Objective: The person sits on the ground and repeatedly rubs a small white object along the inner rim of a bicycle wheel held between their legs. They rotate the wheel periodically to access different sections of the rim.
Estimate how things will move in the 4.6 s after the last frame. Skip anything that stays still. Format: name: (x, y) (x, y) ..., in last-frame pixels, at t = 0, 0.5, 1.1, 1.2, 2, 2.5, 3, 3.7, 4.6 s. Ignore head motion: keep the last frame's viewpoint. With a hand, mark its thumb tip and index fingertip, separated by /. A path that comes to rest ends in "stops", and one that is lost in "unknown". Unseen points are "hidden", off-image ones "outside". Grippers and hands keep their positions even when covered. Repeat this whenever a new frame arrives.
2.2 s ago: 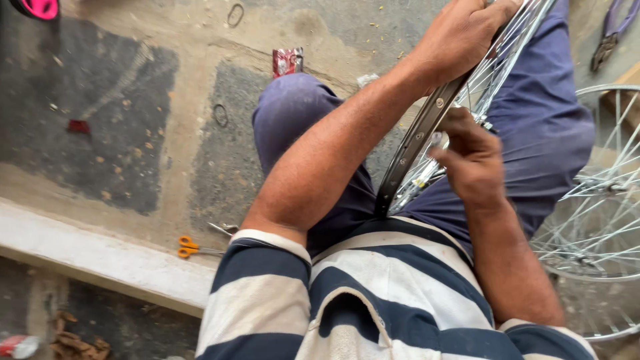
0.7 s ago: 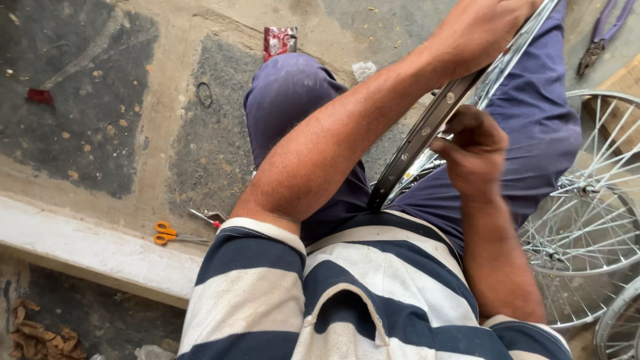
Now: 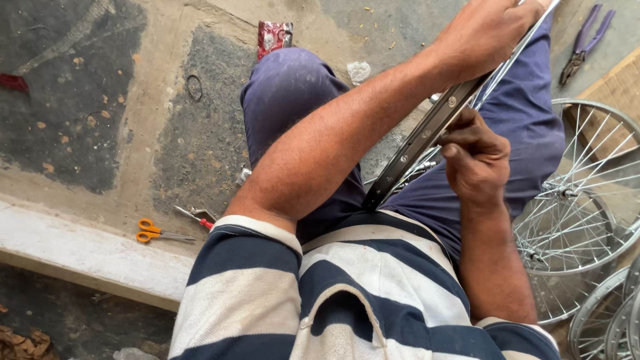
chrome spoked bicycle wheel: (462, 92) (463, 97) (478, 108) (475, 109) (479, 108) (475, 108) (464, 104) (458, 108) (459, 102)
small round silver spoke key: (444, 139) (443, 138) (415, 176) (440, 164) (431, 146) (441, 143) (437, 145) (434, 148) hidden
left hand: (535, 6)/(526, 27) outside/(536, 4) (534, 1)/(541, 5) (533, 1)/(532, 20) (529, 6)/(519, 38) (524, 7)/(511, 42) (514, 14)/(512, 48) (510, 16)/(507, 48) (526, 15)/(518, 24)
right hand: (433, 150)/(442, 132) (423, 140)/(436, 114) (409, 186)/(423, 176) (424, 171)/(441, 162) (415, 150)/(419, 127) (441, 143)/(438, 130) (422, 157)/(433, 131) stops

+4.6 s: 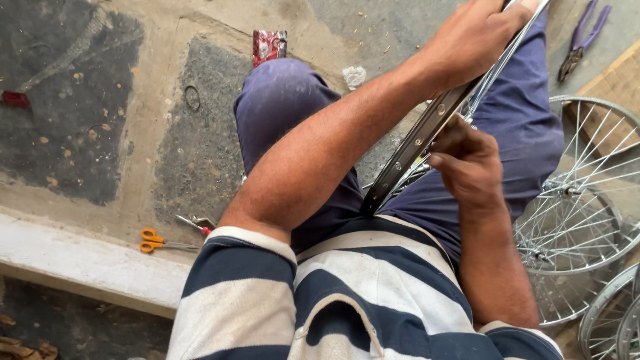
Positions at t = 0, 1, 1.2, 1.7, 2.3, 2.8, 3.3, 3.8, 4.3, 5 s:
chrome spoked bicycle wheel: (455, 98) (453, 103) (452, 100) (455, 107) (457, 116) (480, 110) (466, 107) (452, 103) (456, 107) (450, 107)
small round silver spoke key: hidden (429, 152) (432, 146) (430, 153) hidden hidden (445, 141) (435, 140) (435, 145) (437, 145)
left hand: (519, 6)/(512, 15) (525, 10)/(518, 16) (528, 11)/(525, 16) (522, 16)/(521, 18) (505, 9)/(507, 32) (511, 9)/(494, 43) (510, 4)/(504, 29) (513, 4)/(502, 36) (511, 4)/(507, 37) (511, 10)/(506, 33)
right hand: (417, 156)/(425, 131) (411, 157)/(414, 132) (418, 148)/(427, 122) (412, 145)/(413, 126) (421, 159)/(421, 148) (440, 133)/(434, 127) (435, 152)/(438, 132) (417, 150)/(426, 129) (413, 154)/(424, 122) (416, 152)/(427, 115)

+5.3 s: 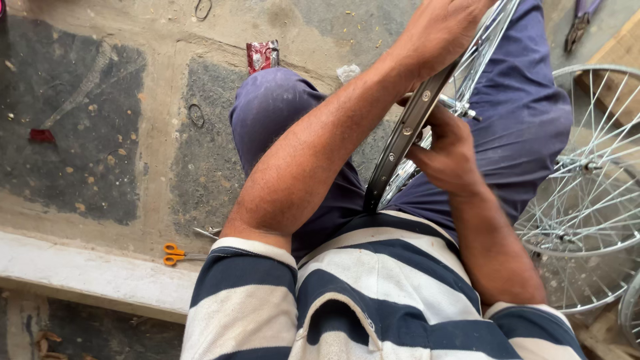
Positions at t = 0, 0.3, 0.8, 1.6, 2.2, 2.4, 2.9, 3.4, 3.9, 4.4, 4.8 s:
chrome spoked bicycle wheel: (443, 98) (446, 97) (443, 99) (450, 97) (456, 103) (463, 97) (462, 94) (461, 94) (460, 89) (455, 96) (458, 94)
small round silver spoke key: (424, 138) (428, 134) (427, 139) (436, 137) (416, 160) (439, 127) (437, 135) (433, 132) (438, 133) (431, 140) (437, 138)
left hand: outside/(497, 17) outside/(502, 20) outside/(504, 13) outside outside/(494, 25) outside/(485, 34) outside/(492, 32) outside/(510, 19) outside/(514, 16) outside/(509, 9) outside/(508, 19)
right hand: (409, 146)/(416, 119) (405, 139)/(417, 113) (404, 140)/(407, 117) (404, 146)/(404, 115) (427, 164)/(434, 150) (434, 151)/(446, 138) (417, 146)/(427, 119) (420, 150)/(425, 122) (423, 144)/(431, 116) (416, 152)/(420, 117) (425, 146)/(431, 127)

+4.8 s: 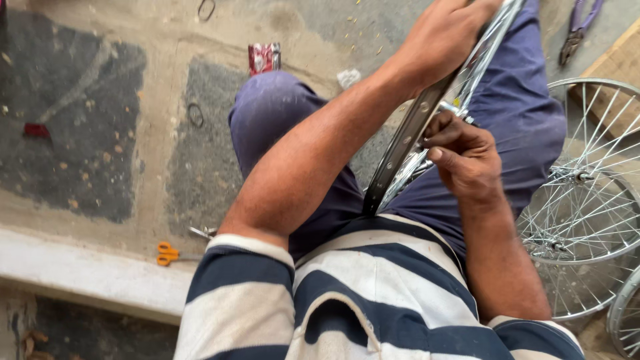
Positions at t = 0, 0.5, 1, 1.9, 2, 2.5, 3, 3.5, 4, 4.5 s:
chrome spoked bicycle wheel: (443, 102) (441, 101) (438, 103) (441, 103) (440, 103) (444, 101) (440, 106) (455, 85) (455, 95) (458, 95)
small round silver spoke key: (424, 145) (423, 142) (428, 148) (427, 144) (426, 144) (424, 143) (422, 143) (428, 116) hidden hidden
left hand: outside/(488, 30) outside/(486, 34) outside/(480, 30) (487, 6)/(485, 26) (485, 7)/(484, 28) (485, 10)/(486, 28) outside/(491, 26) outside outside outside
right hand: (412, 152)/(418, 134) (404, 147)/(408, 122) (406, 141)/(414, 117) (410, 155)/(410, 128) (417, 150)/(413, 117) (420, 146)/(414, 122) (419, 148)/(416, 138) (425, 130)/(432, 114) (419, 115)/(410, 108) (396, 129)/(400, 106)

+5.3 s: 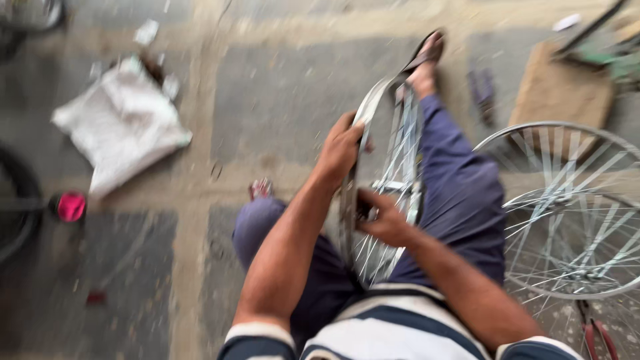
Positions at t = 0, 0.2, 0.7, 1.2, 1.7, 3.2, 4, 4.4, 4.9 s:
small round silver spoke key: hidden (367, 209) (369, 218) (366, 220) (372, 217) (376, 218) (370, 242) (371, 233) (372, 221)
left hand: (362, 123)/(369, 116) (367, 121)/(372, 113) (372, 120)/(373, 110) (375, 121)/(382, 126) (378, 122)/(385, 130) (383, 123)/(389, 128) (373, 122)/(385, 130) (374, 126)/(385, 143) (372, 126)/(386, 141)
right hand: (354, 224)/(350, 204) (361, 221)/(366, 209) (356, 228)/(356, 207) (357, 229)/(352, 206) (359, 226)/(349, 210) (360, 218)/(357, 201) (373, 247)/(374, 235) (373, 210)/(367, 209) (365, 232)/(361, 212)

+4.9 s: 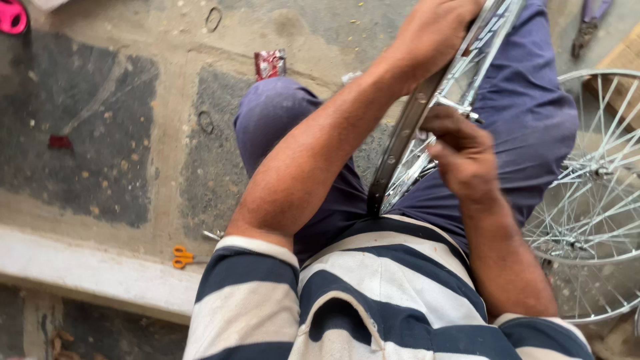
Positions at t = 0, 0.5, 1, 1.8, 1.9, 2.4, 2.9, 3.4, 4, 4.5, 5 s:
small round silver spoke key: (427, 140) (424, 140) (416, 141) (421, 138) (421, 141) (417, 144) (426, 139) (435, 142) (446, 128) (425, 127) (425, 133)
left hand: outside/(487, 25) outside/(489, 28) outside/(484, 26) (476, 5)/(485, 32) (477, 1)/(484, 31) (477, 8)/(482, 29) (483, 4)/(486, 38) outside/(487, 33) outside outside/(495, 15) outside/(493, 24)
right hand: (412, 151)/(416, 125) (402, 146)/(412, 119) (408, 155)/(412, 121) (408, 149)/(411, 120) (408, 150)/(411, 116) (405, 153)/(393, 125) (409, 149)/(411, 130) (417, 133)/(429, 117) (444, 148)/(453, 138) (417, 145)/(426, 131) (407, 142)/(421, 124)

